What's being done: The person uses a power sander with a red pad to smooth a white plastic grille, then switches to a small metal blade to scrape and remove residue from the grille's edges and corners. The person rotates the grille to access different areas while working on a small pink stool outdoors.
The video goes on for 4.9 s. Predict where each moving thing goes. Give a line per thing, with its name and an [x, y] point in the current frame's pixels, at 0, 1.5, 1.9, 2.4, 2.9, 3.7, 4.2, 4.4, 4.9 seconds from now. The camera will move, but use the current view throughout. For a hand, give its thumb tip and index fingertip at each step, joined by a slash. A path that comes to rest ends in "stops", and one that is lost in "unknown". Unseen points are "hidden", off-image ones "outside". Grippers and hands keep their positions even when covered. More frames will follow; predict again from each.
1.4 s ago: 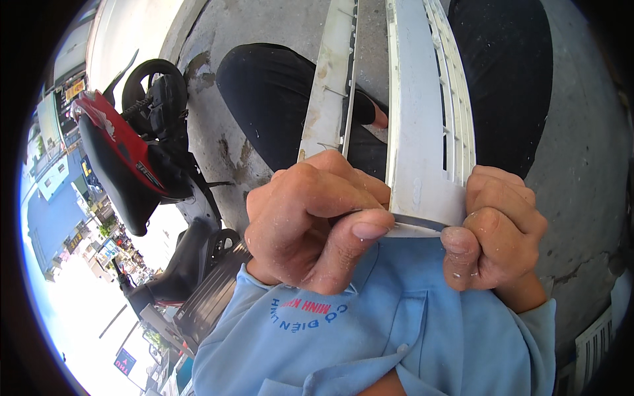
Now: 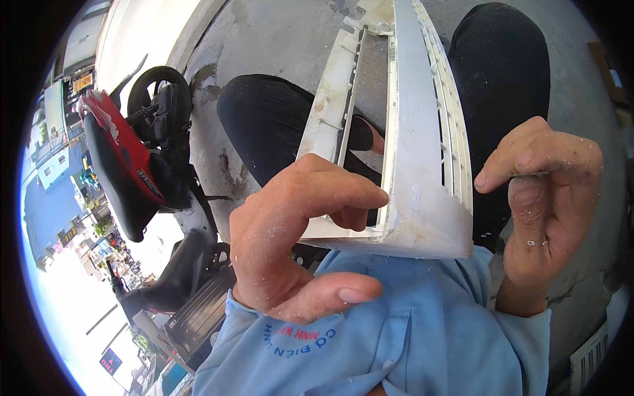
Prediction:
white plastic grille cover: [416, 139] [211, 198] [231, 208] [246, 221] [258, 220] [222, 213] [238, 180] [240, 183] [229, 187]
small metal blade: hidden [233, 203] [245, 193] [254, 206] [250, 207] [246, 191] [264, 123] [260, 170] [223, 240]
left hand: [373, 325]/[345, 186] [162, 205]/[217, 215] [180, 199]/[223, 207] [194, 198]/[226, 205] [202, 191]/[230, 202] [167, 196]/[210, 211] [207, 240]/[231, 208] [268, 288]/[205, 202] [253, 243]/[196, 235]
right hand: [515, 182]/[522, 150] [239, 195]/[220, 175] [233, 159]/[220, 138] [232, 157]/[222, 133] [228, 158]/[221, 133] [227, 144]/[225, 116] [245, 123]/[259, 87] [249, 212]/[267, 157] [253, 261]/[186, 204]

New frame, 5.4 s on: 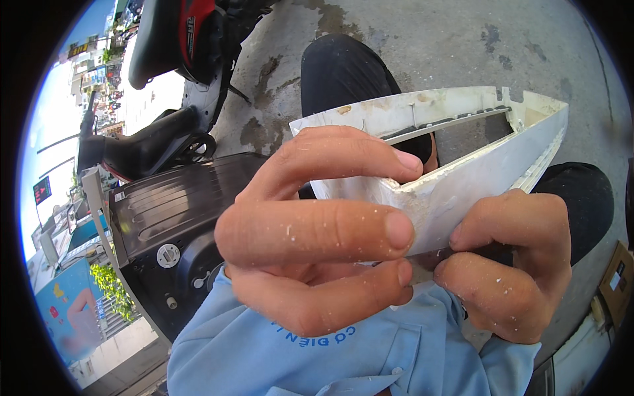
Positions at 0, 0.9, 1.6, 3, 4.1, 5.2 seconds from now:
white plastic grille cover: [461, 188] [452, 193] [447, 197] [452, 190] [452, 197] [451, 198]
small metal blade: [436, 259] [407, 275] [406, 271] [429, 246] [425, 267] [402, 258]
left hand: [402, 294]/[401, 287] [444, 296]/[406, 180] [435, 278]/[402, 197] [417, 307]/[358, 198] [413, 246]/[417, 173] [426, 260]/[399, 199]
right hand: [406, 297]/[440, 273] [429, 275]/[420, 269] [418, 279]/[416, 264] [460, 281]/[457, 266] [422, 281]/[440, 266] [418, 267]/[416, 264]

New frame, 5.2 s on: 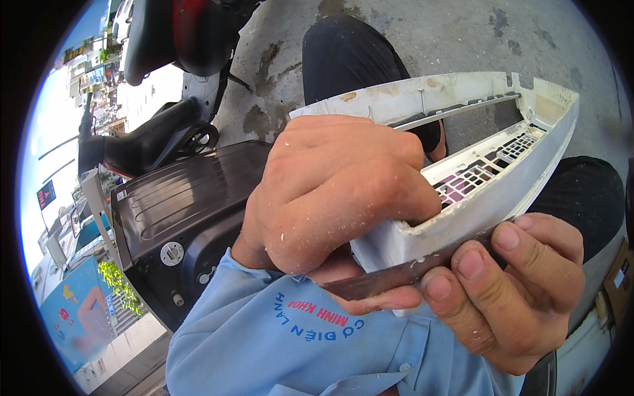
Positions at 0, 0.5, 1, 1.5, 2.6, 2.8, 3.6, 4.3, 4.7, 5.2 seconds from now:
white plastic grille cover: [475, 206] [468, 208] [490, 183] [495, 189] [503, 179] [493, 175] [471, 182] [471, 183] [473, 177] [473, 177]
small metal blade: [416, 269] [477, 231] [478, 211] [487, 202] [564, 177] [559, 186] [540, 168] [539, 172] [544, 162] [527, 183]
left hand: [443, 275]/[416, 205] [421, 324]/[426, 191] [443, 223]/[402, 199] [365, 128]/[385, 194] [339, 329]/[381, 182] [304, 325]/[365, 183] [321, 320]/[340, 201] [297, 341]/[337, 208] [370, 298]/[345, 195] [381, 279]/[343, 201]
right hand: [432, 274]/[430, 276] [461, 255]/[491, 245] [486, 240]/[500, 231] [500, 236]/[509, 231] [578, 178]/[557, 173] [566, 190]/[542, 198] [546, 174]/[551, 158] [552, 177]/[554, 165] [550, 173]/[552, 163] [546, 183]/[547, 175]

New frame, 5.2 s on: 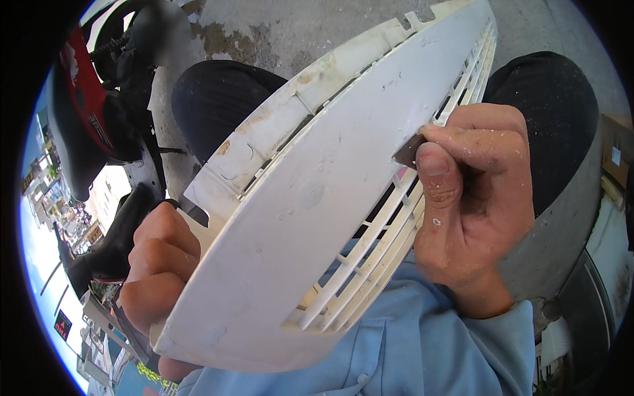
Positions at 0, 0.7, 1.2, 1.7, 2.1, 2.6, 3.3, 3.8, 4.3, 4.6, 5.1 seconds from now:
white plastic grille cover: [332, 183] [330, 184] [320, 197] [308, 219] [282, 235] [269, 245] [277, 242] [278, 257] [275, 246] [285, 246] [281, 247]
small metal blade: [410, 151] [402, 160] [343, 192] [334, 208] [291, 294] [302, 223] [302, 230] [274, 316] [294, 263] [287, 294] [283, 275]
left hand: [239, 342]/[189, 287] [238, 353]/[198, 276] [199, 384]/[195, 280] [204, 385]/[205, 282] [170, 358]/[210, 278] [125, 301]/[187, 264] [130, 289]/[182, 260] [130, 295]/[188, 262] [128, 287]/[190, 262] [129, 288]/[191, 265] [129, 292]/[190, 268]
right hand: [443, 136]/[441, 123] [436, 133]/[440, 120] [399, 140]/[408, 120] [389, 174]/[389, 142] [352, 239]/[346, 210] [328, 241]/[324, 209] [323, 247]/[314, 222] [304, 293]/[297, 272] [314, 281]/[308, 259] [304, 291]/[300, 277] [304, 279]/[302, 259]

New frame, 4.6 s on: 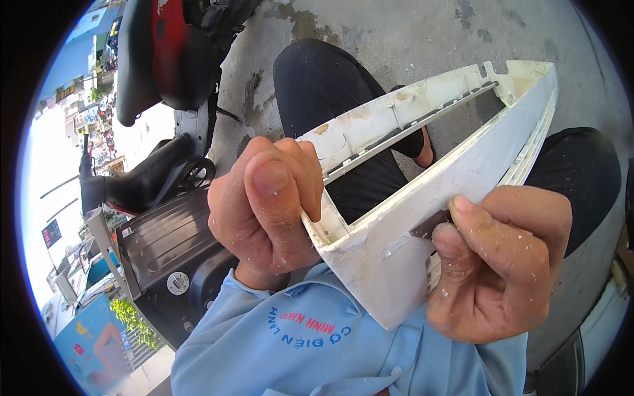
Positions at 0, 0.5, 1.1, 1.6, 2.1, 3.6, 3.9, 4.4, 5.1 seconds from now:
white plastic grille cover: [431, 193] [426, 193] [428, 190] [432, 197] [423, 188] [427, 201] [417, 190] [425, 201] [423, 193]
small metal blade: [431, 226] [435, 209] [439, 201] [418, 237] [447, 193] [422, 233] [450, 181] [418, 235] [459, 177]
left hand: [248, 184]/[300, 197] [243, 189]/[300, 199] [246, 184]/[299, 199] [247, 181]/[303, 198] [247, 183]/[301, 200] [243, 171]/[300, 201] [243, 167]/[300, 198] [241, 184]/[301, 201] [244, 187]/[301, 208]
right hand: [438, 229]/[460, 205] [443, 218]/[466, 193] [433, 227]/[456, 204] [430, 228]/[457, 203] [440, 217]/[462, 196] [450, 212]/[467, 195] [456, 200]/[472, 181] [450, 211]/[471, 194] [452, 210]/[471, 193]

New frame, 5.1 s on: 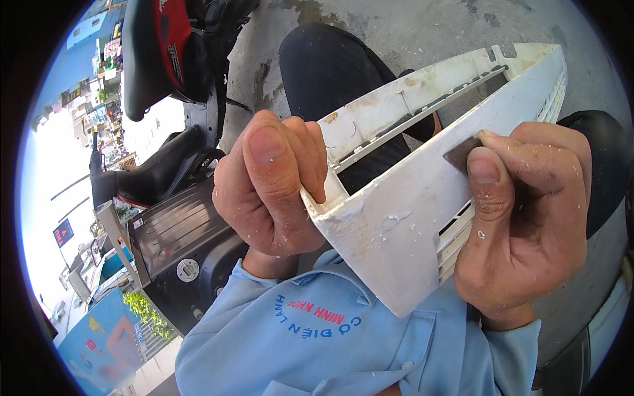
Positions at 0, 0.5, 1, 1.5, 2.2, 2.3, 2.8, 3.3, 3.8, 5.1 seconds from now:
white plastic grille cover: [426, 173] [429, 181] [419, 171] [424, 182] [439, 184] [436, 175] [418, 192] [419, 190] [397, 192] [385, 177]
small metal blade: [462, 155] [410, 222] [450, 144] [451, 179] [554, 144] [540, 138] [556, 142] [481, 275] [398, 219] [390, 196]
left hand: [242, 167]/[303, 190] [243, 154]/[304, 181] [246, 151]/[305, 184] [247, 176]/[306, 189] [294, 317]/[321, 198] [356, 329]/[338, 188] [219, 126]/[279, 102] [317, 163]/[358, 174] [278, 143]/[336, 185] [314, 99]/[332, 151]
right hand: [456, 190]/[475, 171] [444, 201]/[464, 179] [445, 176]/[465, 157] [475, 173]/[486, 160] [579, 140]/[551, 107] [581, 133]/[547, 93] [583, 136]/[540, 102] [472, 266]/[481, 238] [423, 209]/[416, 199] [396, 144]/[408, 143]

